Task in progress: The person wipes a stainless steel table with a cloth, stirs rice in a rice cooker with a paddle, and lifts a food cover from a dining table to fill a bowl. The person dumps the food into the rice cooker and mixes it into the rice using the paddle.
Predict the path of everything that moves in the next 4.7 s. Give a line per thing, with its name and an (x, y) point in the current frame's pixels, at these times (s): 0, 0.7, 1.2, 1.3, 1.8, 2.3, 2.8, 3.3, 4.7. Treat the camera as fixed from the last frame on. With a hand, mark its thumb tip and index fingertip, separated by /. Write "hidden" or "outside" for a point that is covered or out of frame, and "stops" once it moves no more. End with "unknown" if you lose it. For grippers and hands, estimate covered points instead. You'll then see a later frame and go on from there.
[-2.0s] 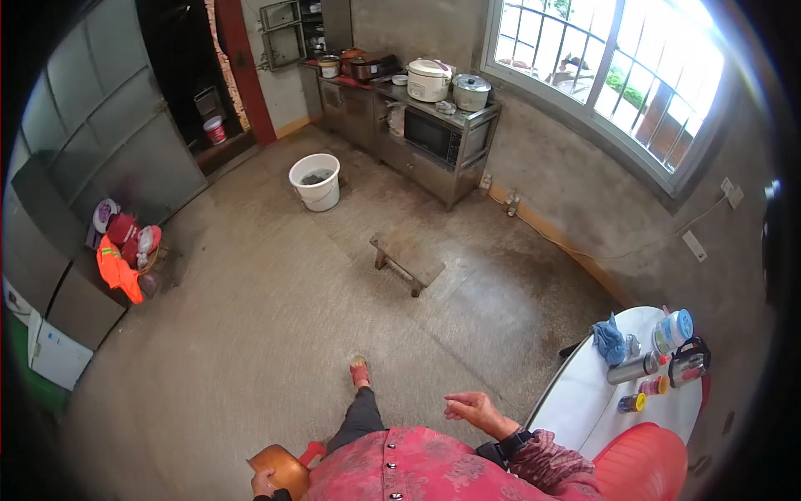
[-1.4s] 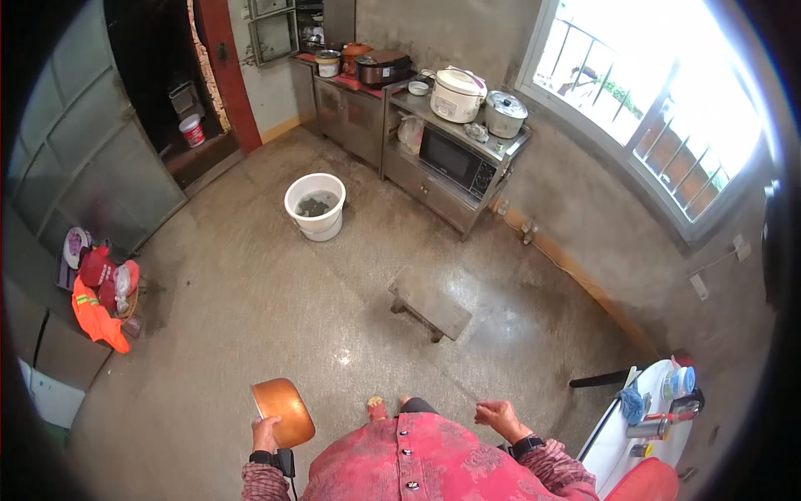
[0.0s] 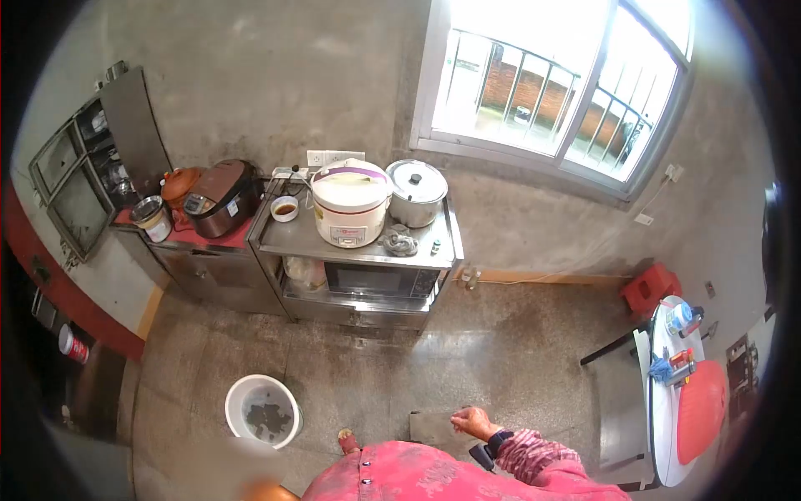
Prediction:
copper-colored inner pot: hidden (246, 410) (264, 388) (265, 379) (267, 350) (265, 374) (263, 374) (241, 272) (348, 166)
cream rice cooker lid with purple handle: (349, 184) (349, 184) (349, 184) (349, 184) (349, 184) (343, 186) (346, 193) (348, 170) (410, 162)

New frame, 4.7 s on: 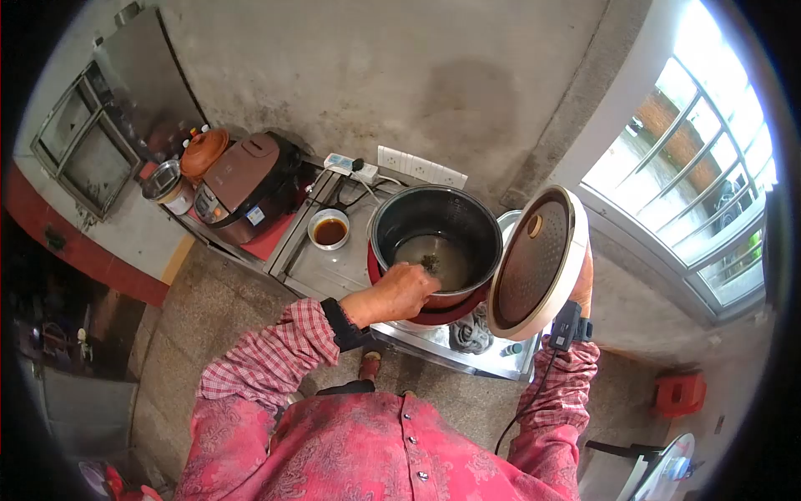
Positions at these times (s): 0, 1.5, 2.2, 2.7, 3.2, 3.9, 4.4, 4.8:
cream rice cooker lid with purple handle: (538, 263) (427, 255) (433, 260) stops
left hand: (425, 295)/(424, 292) (356, 322)/(350, 314) (316, 355)/(313, 357) (316, 422)/(308, 418) (346, 414)/(341, 412) (309, 385)/(305, 380) (315, 376)/(311, 376) (328, 401)/(325, 399)
right hand: (569, 236)/(566, 213) (439, 199)/(433, 209) (461, 234)/(459, 226) (472, 474)/(473, 478) (463, 490)/(458, 492) (442, 493)/(434, 495) outside outside

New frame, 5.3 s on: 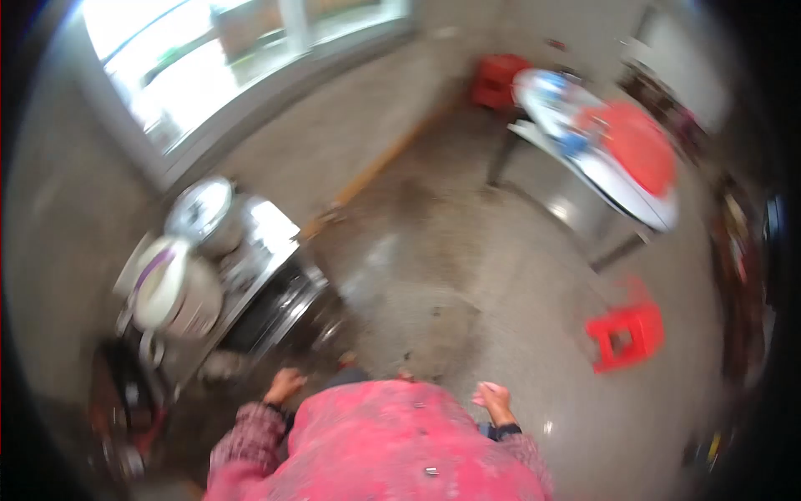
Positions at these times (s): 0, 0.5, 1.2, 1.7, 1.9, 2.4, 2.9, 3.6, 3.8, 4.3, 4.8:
gray wiping cloth: (242, 269) (242, 269) (246, 281) (273, 262) (269, 237) (284, 233) (271, 218) (270, 219) (262, 214) (269, 227) (238, 191)
small green-capped bottle: (264, 247) (264, 247) (264, 247) (264, 247) (264, 247) (264, 247) (264, 244) (235, 212) (236, 210) (251, 283) (248, 280)
left hand: (304, 378)/(300, 381) (290, 354)/(285, 352) (253, 291)/(253, 280) (265, 256)/(274, 250) (258, 229)/(272, 226) (269, 241)/(274, 242) (265, 243)/(252, 234) (227, 211)/(229, 207) (226, 208)/(232, 206) (247, 274)/(246, 280) (246, 273)/(242, 278)
right hand: (481, 382)/(477, 383) (468, 378)/(473, 380) (429, 392)/(435, 401) (321, 271)/(325, 260) (267, 249)/(270, 230) (286, 234)/(281, 231) (279, 224)/(275, 214) (276, 223)/(272, 215) (269, 218)/(266, 210) (279, 221)/(262, 220) (248, 197)/(246, 196)

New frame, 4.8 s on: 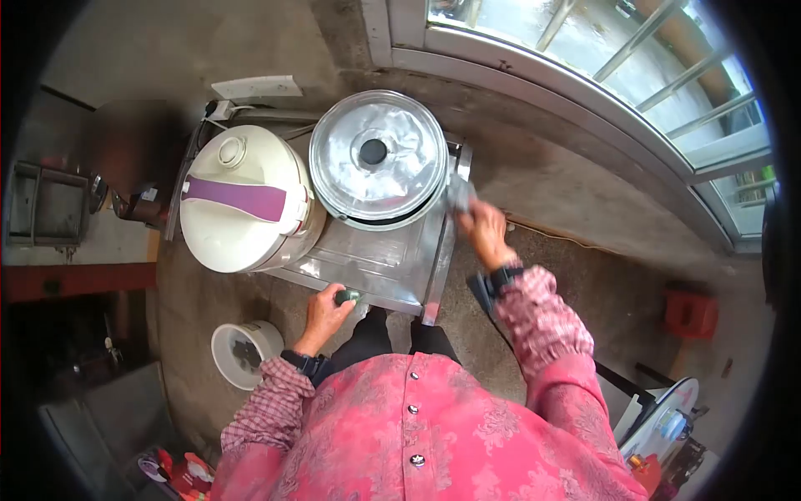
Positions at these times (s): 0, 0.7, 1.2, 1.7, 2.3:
gray wiping cloth: (459, 194) (427, 272) (421, 292) (425, 271) (425, 298)
small green-capped bottle: (347, 297) (368, 253) (371, 253) (364, 260) (364, 260)
left hand: (352, 298)/(343, 289) (370, 256)/(366, 238) (376, 265)/(366, 238) (352, 264)/(347, 265) (310, 401)/(307, 402)
right hand: (456, 224)/(458, 213) (434, 292)/(427, 270) (425, 307)/(423, 290) (431, 283)/(437, 271) (431, 307)/(437, 296)

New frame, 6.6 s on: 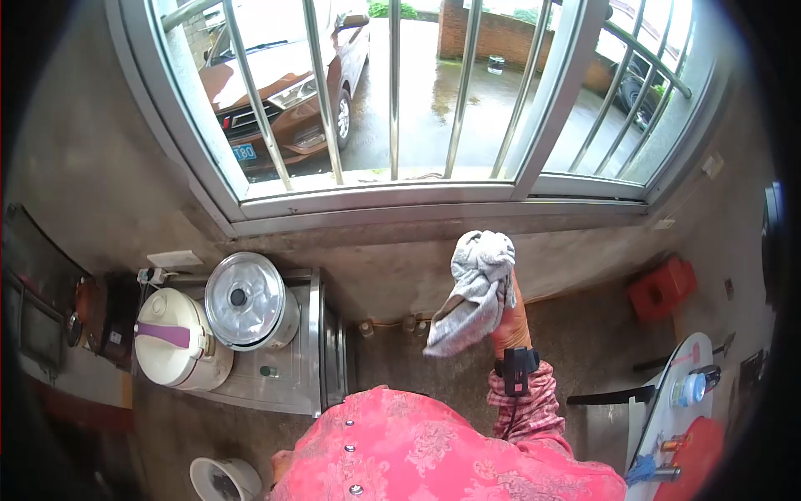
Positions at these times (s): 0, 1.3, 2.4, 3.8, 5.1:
gray wiping cloth: (476, 286) (280, 207) (307, 293) (308, 308) (307, 408)
right hand: (509, 261)/(485, 252) (274, 205)/(286, 204) (310, 299)/(313, 293) (316, 318)/(313, 308) (319, 421)/(309, 409)

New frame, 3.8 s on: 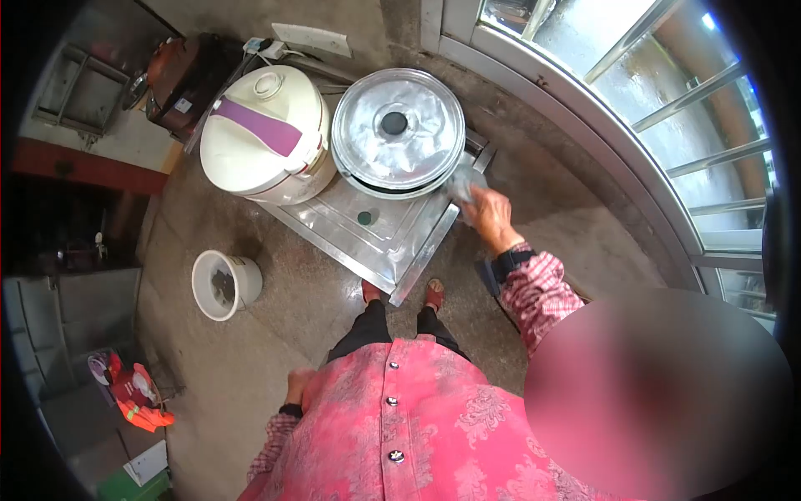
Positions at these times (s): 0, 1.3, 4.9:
gray wiping cloth: (464, 184) (391, 291) hidden
left hand: (314, 369)/(313, 370) (275, 336)/(278, 337) unknown
right hand: (466, 201)/(470, 188) (394, 312)/(394, 295) unknown

